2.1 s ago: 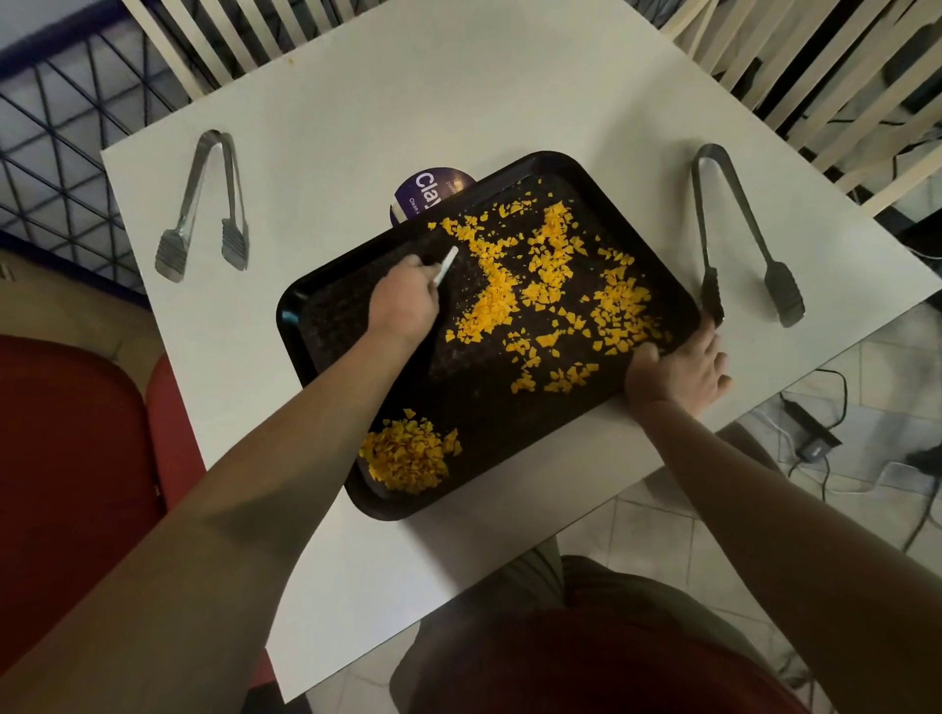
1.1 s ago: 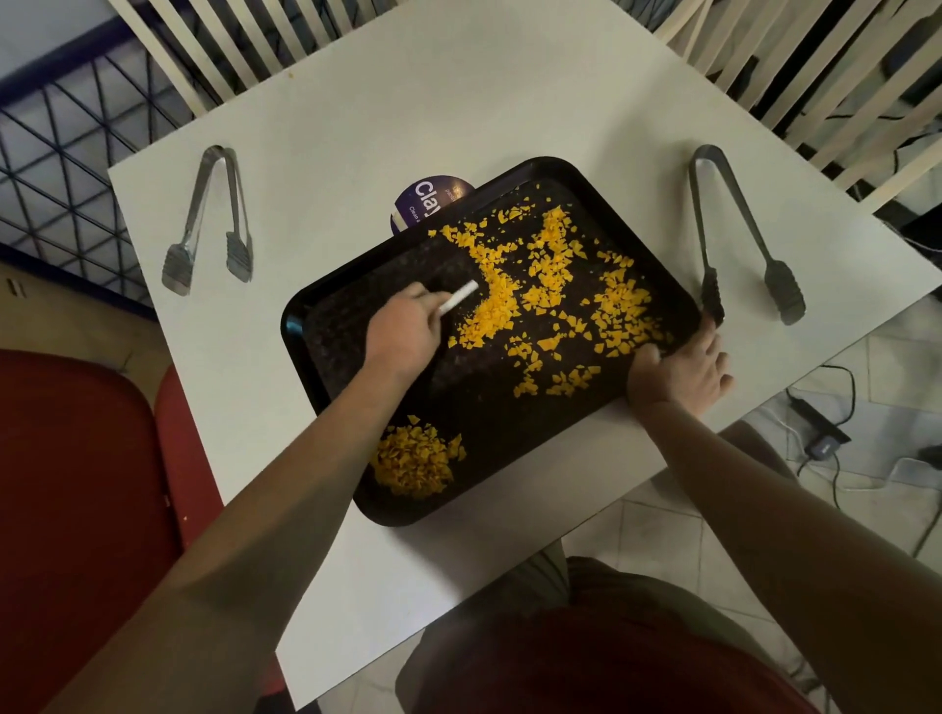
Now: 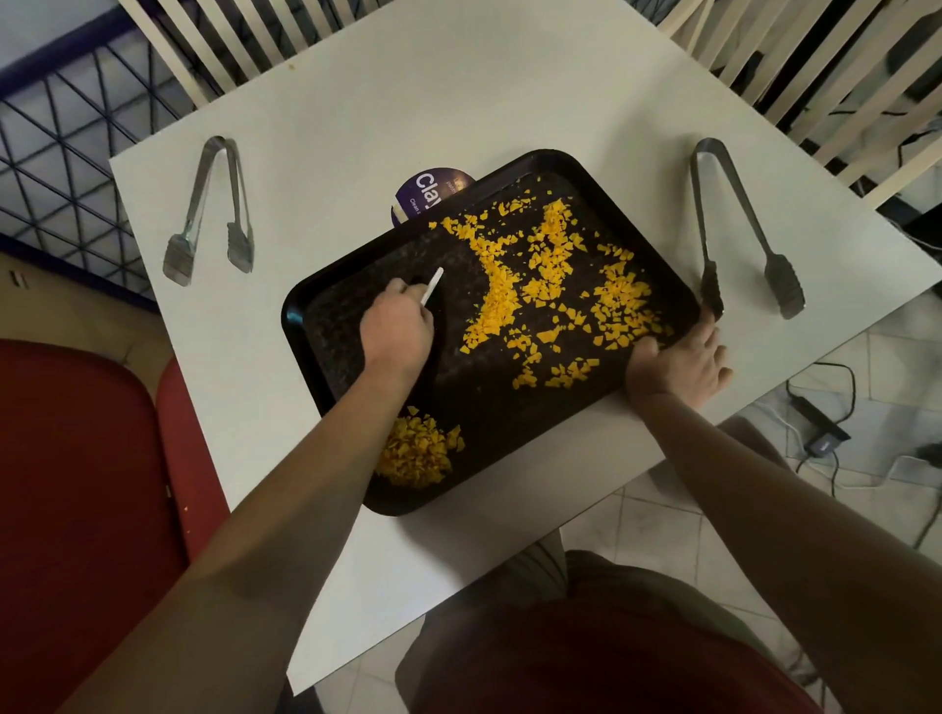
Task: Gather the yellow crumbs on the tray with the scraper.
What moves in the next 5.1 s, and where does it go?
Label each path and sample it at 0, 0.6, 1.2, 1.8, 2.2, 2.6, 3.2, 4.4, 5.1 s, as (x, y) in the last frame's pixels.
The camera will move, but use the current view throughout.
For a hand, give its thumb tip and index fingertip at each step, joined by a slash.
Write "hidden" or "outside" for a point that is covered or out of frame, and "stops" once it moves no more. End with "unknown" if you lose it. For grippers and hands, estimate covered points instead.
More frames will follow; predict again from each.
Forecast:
white scraper: (431, 286) (489, 277) (507, 295) (466, 298) (470, 336) (469, 314) (446, 313) (466, 327) (416, 299)
yellow crumbs: (495, 306) (493, 309) (496, 333) (491, 345) (491, 354) stops
left hand: (421, 303)/(421, 282) (465, 269)/(479, 262) (480, 287)/(498, 274) (438, 293)/(452, 283) (441, 332)/(462, 323) (440, 327)/(453, 311) (435, 312)/(444, 289) (442, 338)/(443, 321) (404, 317)/(398, 302)

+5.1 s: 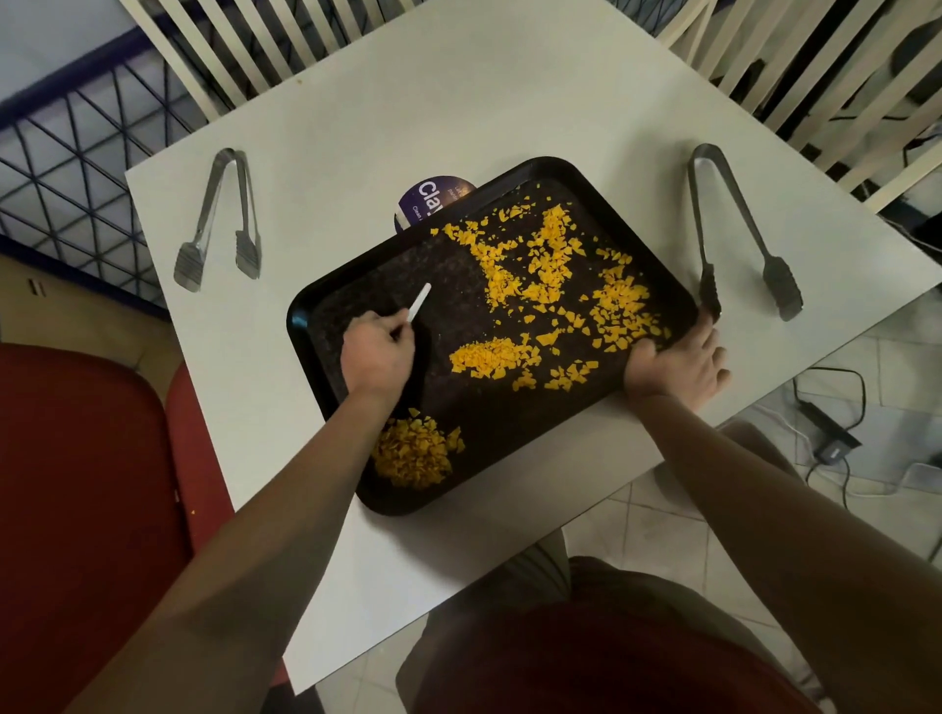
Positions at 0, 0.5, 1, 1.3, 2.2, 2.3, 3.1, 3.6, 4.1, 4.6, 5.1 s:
white scraper: (418, 303) (480, 350) (520, 366) (497, 361) (495, 365) (498, 372) (497, 366) (475, 364) (532, 375) (523, 387) (507, 375)
yellow crumbs: (493, 358) (493, 360) (484, 357) (475, 357) (474, 357) (475, 356) (469, 361) (455, 370) stops
left hand: (405, 320)/(400, 306) (450, 352)/(460, 335) (521, 382)/(518, 359) (498, 389)/(492, 373) (475, 385)/(477, 378) (477, 390)/(479, 387) (508, 389)/(499, 383) (492, 386)/(487, 389) (486, 372)/(487, 373) (496, 388)/(489, 373) (487, 372)/(478, 367)
right hand: (653, 346)/(712, 311) (653, 344)/(714, 310) (654, 343)/(714, 311) (654, 344)/(716, 312) (610, 238)/(616, 205) (613, 219)/(616, 189) (593, 197)/(590, 188) stops

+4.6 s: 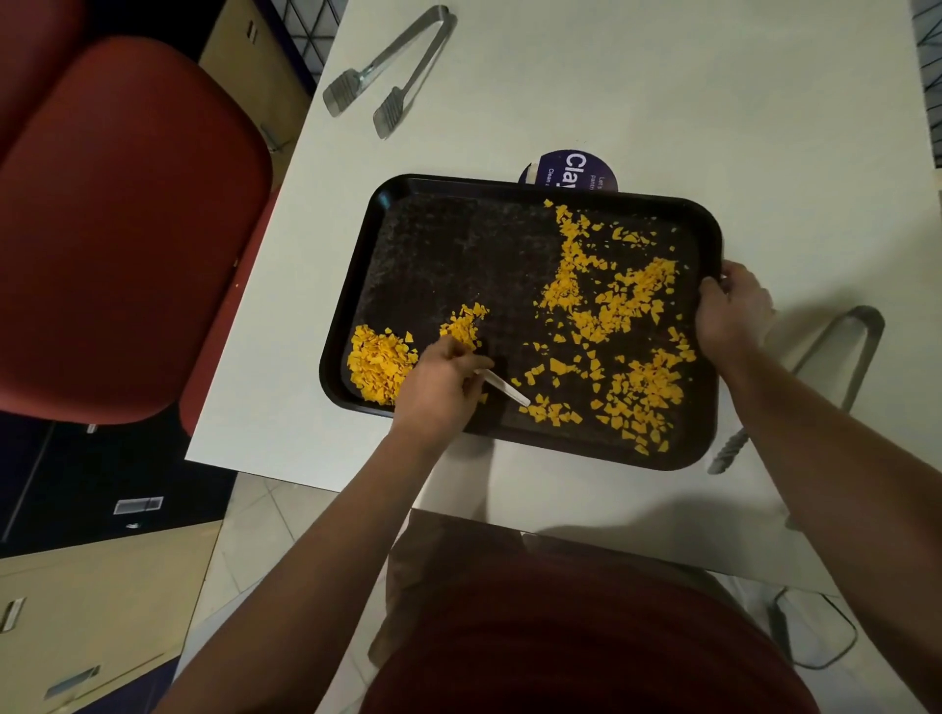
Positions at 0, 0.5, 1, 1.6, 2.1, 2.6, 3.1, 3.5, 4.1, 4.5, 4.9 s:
white scraper: (505, 389) (500, 369) (426, 270) (476, 280) (507, 333) (481, 330) (481, 339) (478, 365) (469, 348) (488, 314) (510, 325)
yellow crumbs: (464, 327) (469, 324) (463, 348) (463, 348) (456, 336) (449, 333) (444, 331) (445, 340) (442, 333) (440, 329) (441, 343)
left hand: (481, 371)/(489, 355) (484, 353)/(484, 344) (409, 280)/(416, 271) (447, 279)/(464, 271) (488, 347)/(498, 336) (473, 354)/(476, 348) (471, 360)/(471, 357) (467, 387)/(469, 377) (458, 370)/(461, 362) (480, 334)/(481, 328) (499, 348)/(502, 341)

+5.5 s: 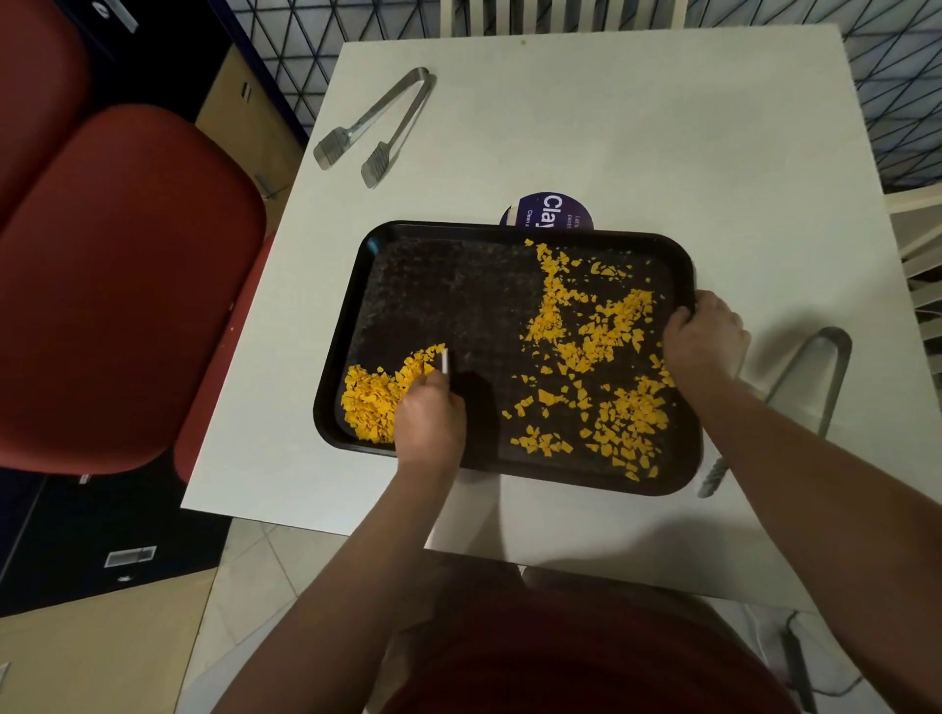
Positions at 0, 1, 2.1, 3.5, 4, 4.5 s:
white scraper: (445, 365) (400, 316) (455, 378) (519, 362) (591, 419) (562, 406)
yellow crumbs: (397, 386) (378, 399) stops
left hand: (440, 390)/(441, 384) (380, 330)/(386, 316) (441, 401)/(446, 392) (497, 370)/(509, 359) (573, 423)/(580, 414) (544, 421)/(550, 408)

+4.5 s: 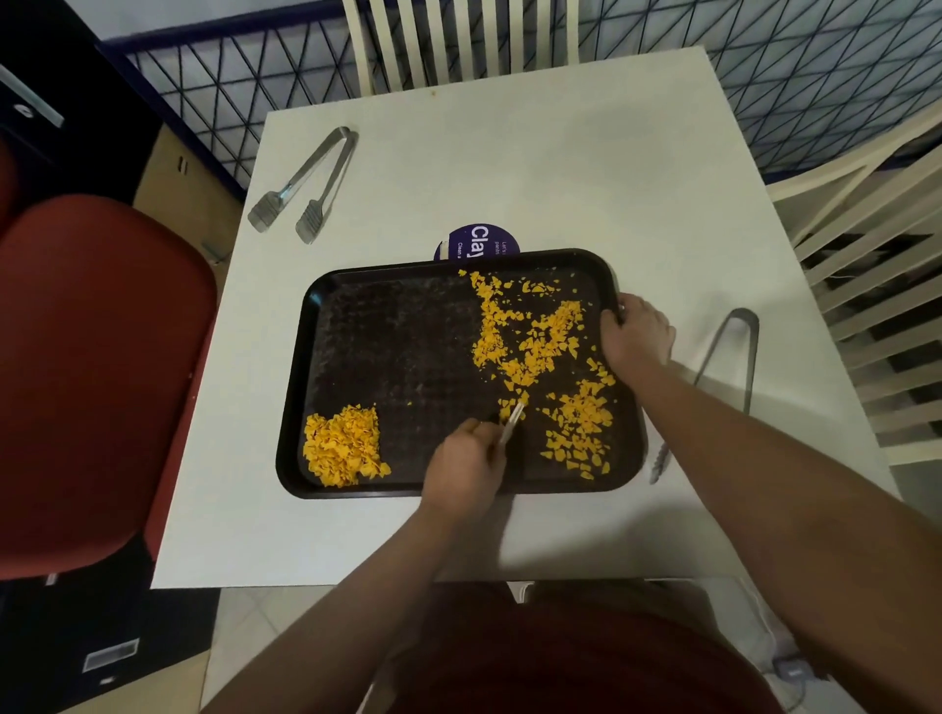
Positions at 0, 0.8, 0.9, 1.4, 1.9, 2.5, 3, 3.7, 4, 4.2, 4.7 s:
white scraper: (512, 421) (495, 473) (499, 480) (500, 479) (502, 465) (470, 446) (434, 434) (467, 414) (423, 416) (413, 409) (385, 397)
black tray: (459, 372) (456, 371) (457, 369) (459, 369) (457, 370) (457, 367) (435, 353) stops
left hand: (497, 438)/(502, 425) (481, 481)/(484, 476) (484, 487)/(485, 483) (485, 489)/(486, 489) (486, 473)/(489, 472) (458, 464)/(457, 454) (423, 452)/(422, 449) (457, 427)/(456, 431) (414, 436)/(411, 435) (417, 429)/(416, 429) (373, 420)/(374, 419)
right hand: (606, 307)/(617, 297) (620, 403)/(642, 376) (627, 407)/(639, 388) (627, 407)/(636, 388) (627, 406)/(633, 389) (618, 391)/(632, 378) (590, 377)/(606, 361) (579, 357)/(598, 343) (581, 361)/(600, 339) stops

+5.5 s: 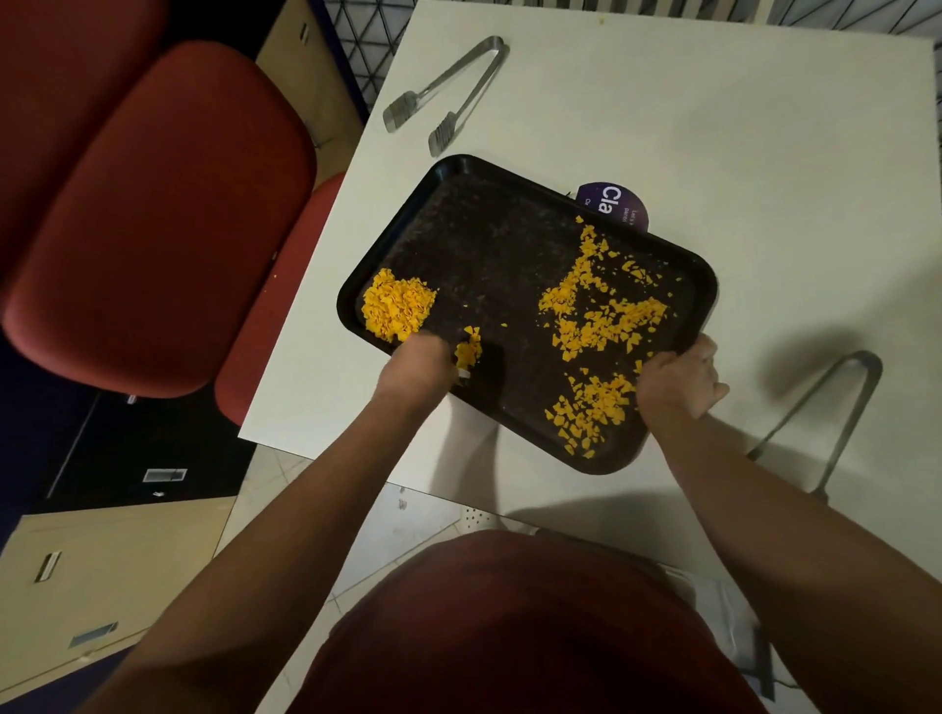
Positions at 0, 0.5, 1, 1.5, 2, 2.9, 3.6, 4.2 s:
white scraper: (462, 372) (452, 375) (455, 352) (437, 361) (440, 337) (485, 305) (446, 358) (461, 359)
left hand: (440, 361)/(437, 369) (428, 355)/(423, 365) (425, 346)/(427, 348) (427, 373)/(424, 362) (438, 363)/(435, 345) (475, 329)/(471, 315) (425, 358)/(423, 365) (442, 360)/(440, 366)

